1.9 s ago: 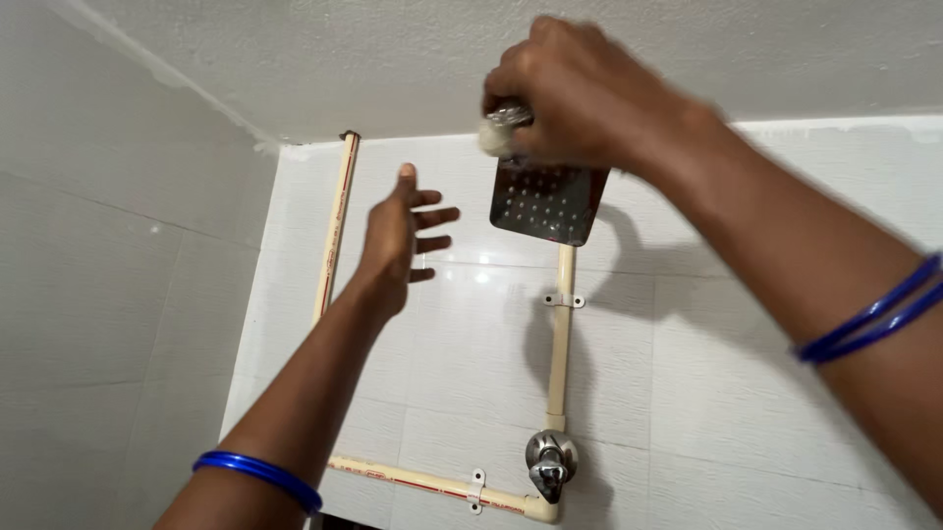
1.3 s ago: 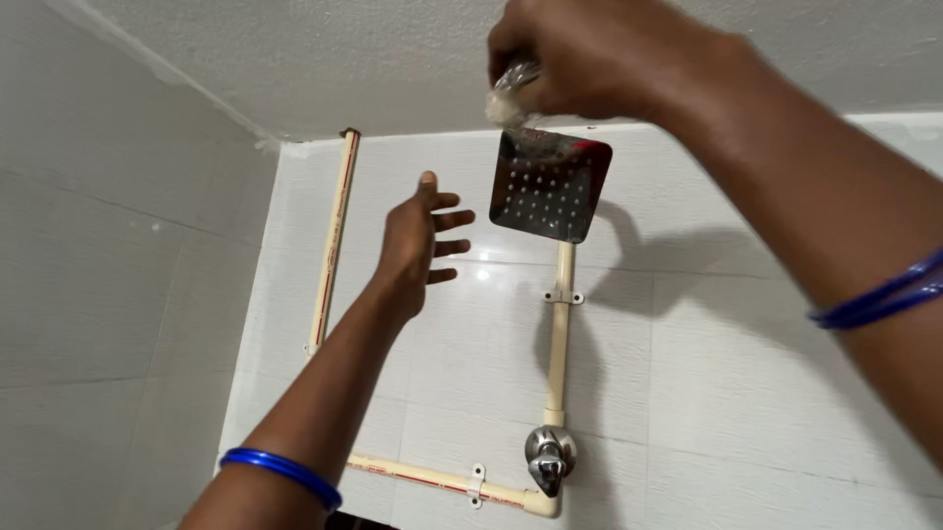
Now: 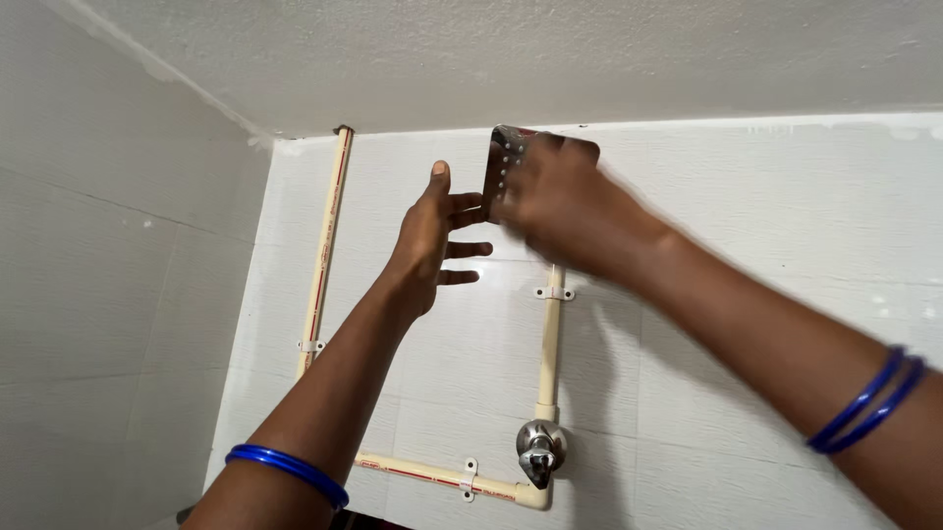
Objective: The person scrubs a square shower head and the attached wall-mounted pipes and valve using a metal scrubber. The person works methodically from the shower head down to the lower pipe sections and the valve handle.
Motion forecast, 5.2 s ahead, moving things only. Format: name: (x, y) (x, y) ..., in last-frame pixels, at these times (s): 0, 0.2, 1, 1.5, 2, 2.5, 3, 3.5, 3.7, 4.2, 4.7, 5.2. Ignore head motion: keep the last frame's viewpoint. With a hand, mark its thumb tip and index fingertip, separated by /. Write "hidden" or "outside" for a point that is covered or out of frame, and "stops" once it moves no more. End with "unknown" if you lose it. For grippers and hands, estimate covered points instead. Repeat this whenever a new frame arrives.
steel wool scrubber: (511, 206) (524, 183) (578, 107) (572, 189) (604, 320) (585, 307) (518, 90) (592, 126) (555, 107) (533, 97) (532, 101) (508, 101)
left hand: (440, 169)/(483, 201) (447, 170)/(485, 200) (445, 176)/(476, 203) (450, 179)/(476, 205) (596, 265)/(567, 245) (625, 333)/(599, 278) (531, 126)/(512, 54) (569, 133)/(600, 108) (541, 124)/(570, 91) (527, 104)/(540, 87) (530, 110)/(551, 92) (498, 109)/(521, 105)
right hand: (513, 216)/(519, 212) (529, 181)/(523, 162) (573, 123)/(579, 116) (580, 193)/(562, 187) (612, 300)/(602, 283) (630, 275)/(596, 250) (663, 379)/(646, 346) (628, 330)/(628, 303) (598, 293)/(612, 266) (545, 202)/(547, 193) (546, 197)/(546, 197) (542, 200)/(543, 202)

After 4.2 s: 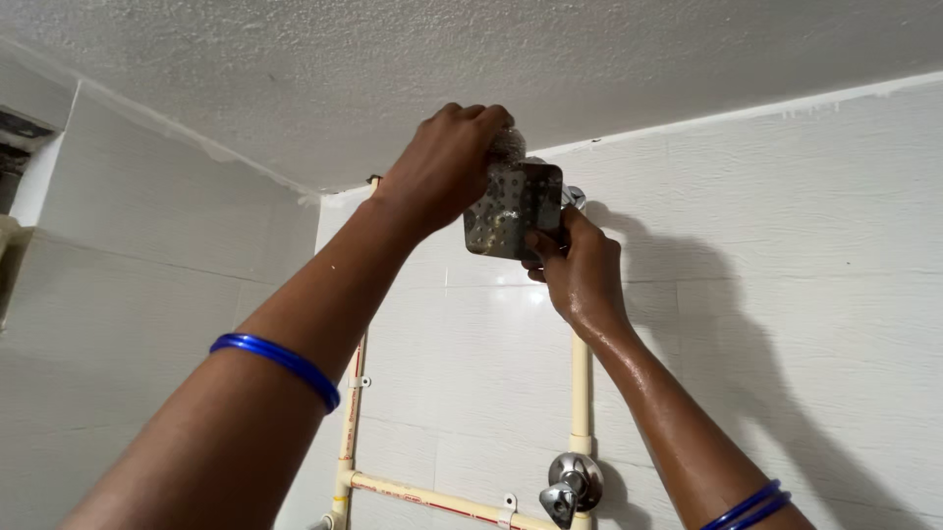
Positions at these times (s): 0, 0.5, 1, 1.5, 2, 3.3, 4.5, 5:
steel wool scrubber: (505, 144) (504, 148) (485, 150) (461, 165) (451, 163) (504, 279) (534, 286) (417, 187)
left hand: (499, 152)/(512, 134) (504, 156)/(520, 137) (476, 159)/(499, 152) (455, 183)/(470, 144) (443, 178)/(450, 146) (491, 271)/(503, 255) (519, 279)/(525, 262) (419, 201)/(402, 157)
right hand: (529, 237)/(535, 227) (528, 232)/(533, 231) (526, 235)/(531, 236) (529, 240)/(531, 232) (526, 238)/(530, 228) (514, 215)/(537, 194) (531, 186)/(507, 175) (528, 181)/(508, 172)

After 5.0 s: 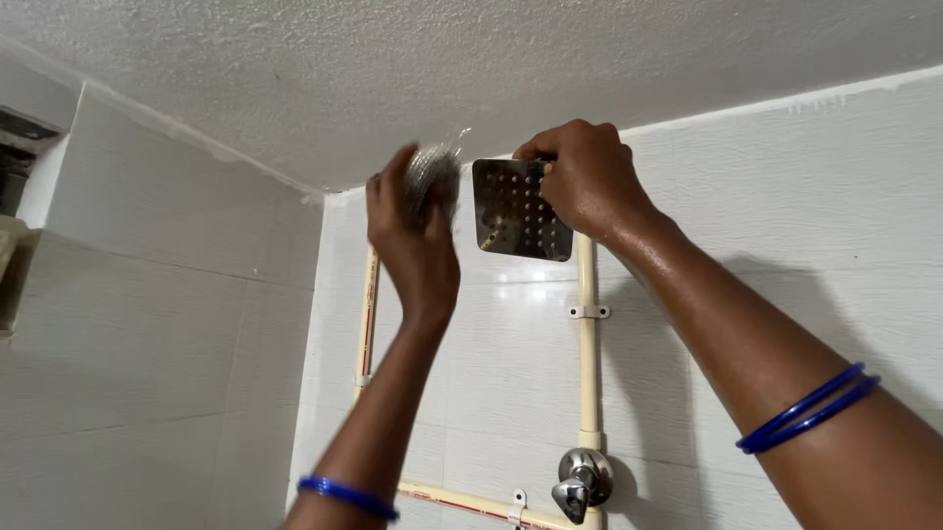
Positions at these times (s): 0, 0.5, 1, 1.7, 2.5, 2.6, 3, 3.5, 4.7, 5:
steel wool scrubber: (432, 180) (468, 222) (463, 253) (453, 156) (528, 148) (587, 150) (558, 267) (559, 274) (554, 287) (522, 294)
left hand: (434, 194)/(416, 149) (472, 234)/(460, 211) (464, 263)/(453, 237) (458, 175)/(449, 148) (522, 173)/(517, 137) (564, 187)/(562, 146) (574, 299)/(589, 285) (574, 295)/(593, 285) (573, 287)/(551, 265) (541, 284)/(530, 279)
right hand: (544, 172)/(523, 164) (543, 169)/(521, 160) (540, 172)/(518, 159) (539, 168)/(518, 158) (683, 228)/(668, 241) (661, 236)/(653, 247) (663, 258)/(672, 276) (663, 300)/(670, 310) (593, 254)/(575, 254) (560, 277)/(550, 272)

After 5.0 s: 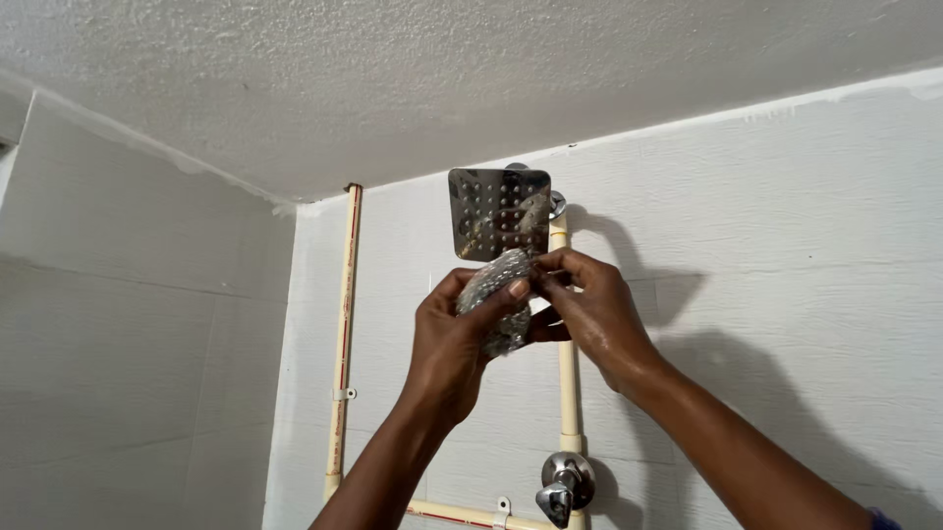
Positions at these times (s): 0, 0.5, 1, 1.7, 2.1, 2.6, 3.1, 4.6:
steel wool scrubber: (498, 299) (488, 176) (459, 177) (454, 240) (449, 228) (442, 264) (451, 277) (461, 217)
left hand: (515, 289)/(505, 284) (496, 190)/(492, 155) (458, 196)/(479, 168) (444, 256)/(447, 223) (449, 244)/(440, 217) (458, 258)/(442, 257) (467, 268)/(451, 272) (466, 232)/(453, 200)
right hand: (535, 281)/(525, 276) (544, 184)/(529, 182) (540, 203)/(529, 184) (542, 201)/(531, 190) (540, 203)/(535, 183) (536, 203)/(531, 185) (540, 204)/(531, 183) (539, 202)/(533, 192)

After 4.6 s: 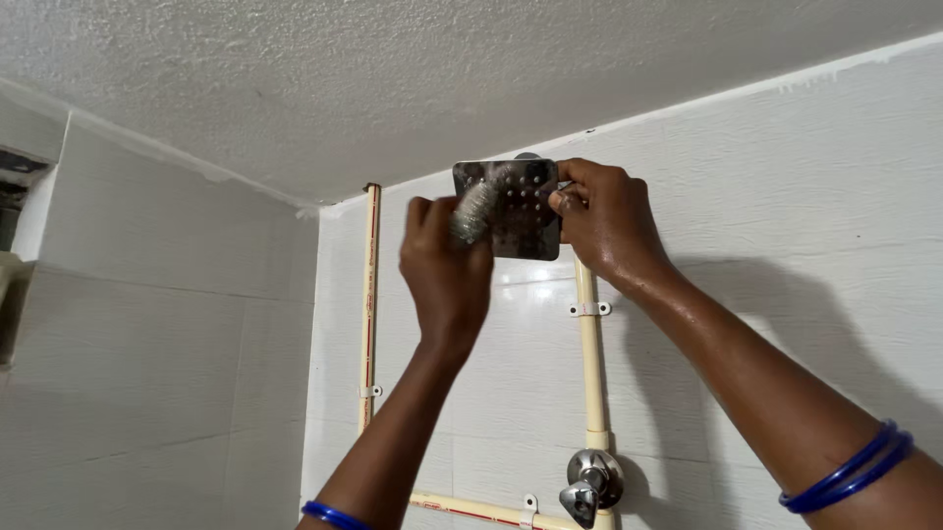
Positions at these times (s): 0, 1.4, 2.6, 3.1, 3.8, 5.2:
steel wool scrubber: (473, 215) (427, 283) (446, 189) (458, 219) (446, 211) (476, 151)
left hand: (479, 230)/(464, 198) (446, 281)/(432, 261) (458, 210)/(443, 184) (460, 234)/(450, 211) (452, 229)/(437, 203) (470, 148)/(480, 142)
right hand: (553, 196)/(547, 186) (540, 206)/(548, 202) (522, 211)/(537, 210) (519, 211)/(534, 210) (520, 208)/(533, 204) (532, 204)/(538, 187)

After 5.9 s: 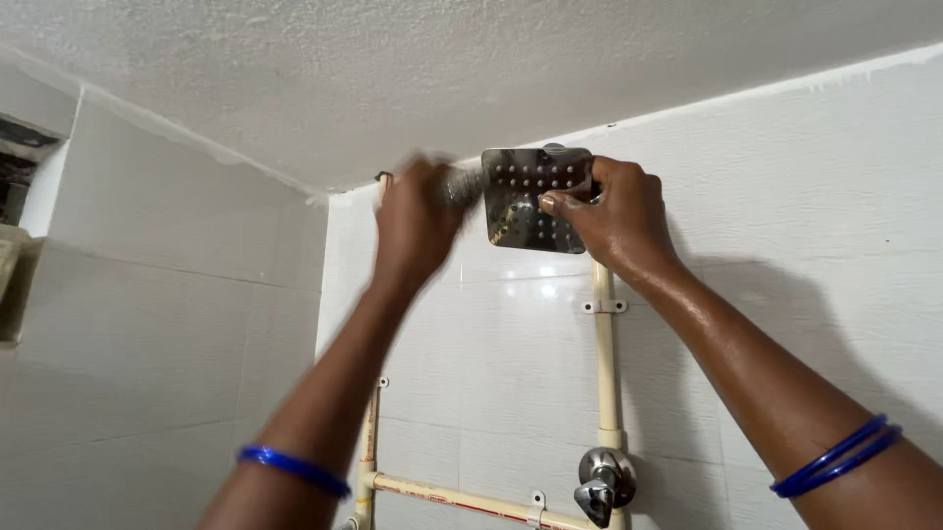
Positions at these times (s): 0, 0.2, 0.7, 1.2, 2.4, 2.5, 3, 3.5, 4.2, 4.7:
steel wool scrubber: (463, 187) (471, 238) (490, 284) (533, 294) (604, 222) (598, 242) (597, 219) (596, 179) (602, 225) (603, 193)
left hand: (477, 196)/(465, 176) (486, 244)/(467, 226) (501, 260)/(500, 263) (539, 267)/(542, 273) (500, 141)/(522, 142) (506, 140)/(517, 146) (509, 148)/(515, 146) (507, 150)/(518, 148) stops
right hand: (546, 201)/(560, 198) (545, 205)/(563, 202) (545, 206)/(566, 207) (553, 215)/(567, 215) (578, 244)/(594, 190) (572, 252)/(590, 208) (578, 233)/(587, 176) (577, 165)/(583, 134) (577, 221)/(588, 195) (573, 196)/(584, 169)

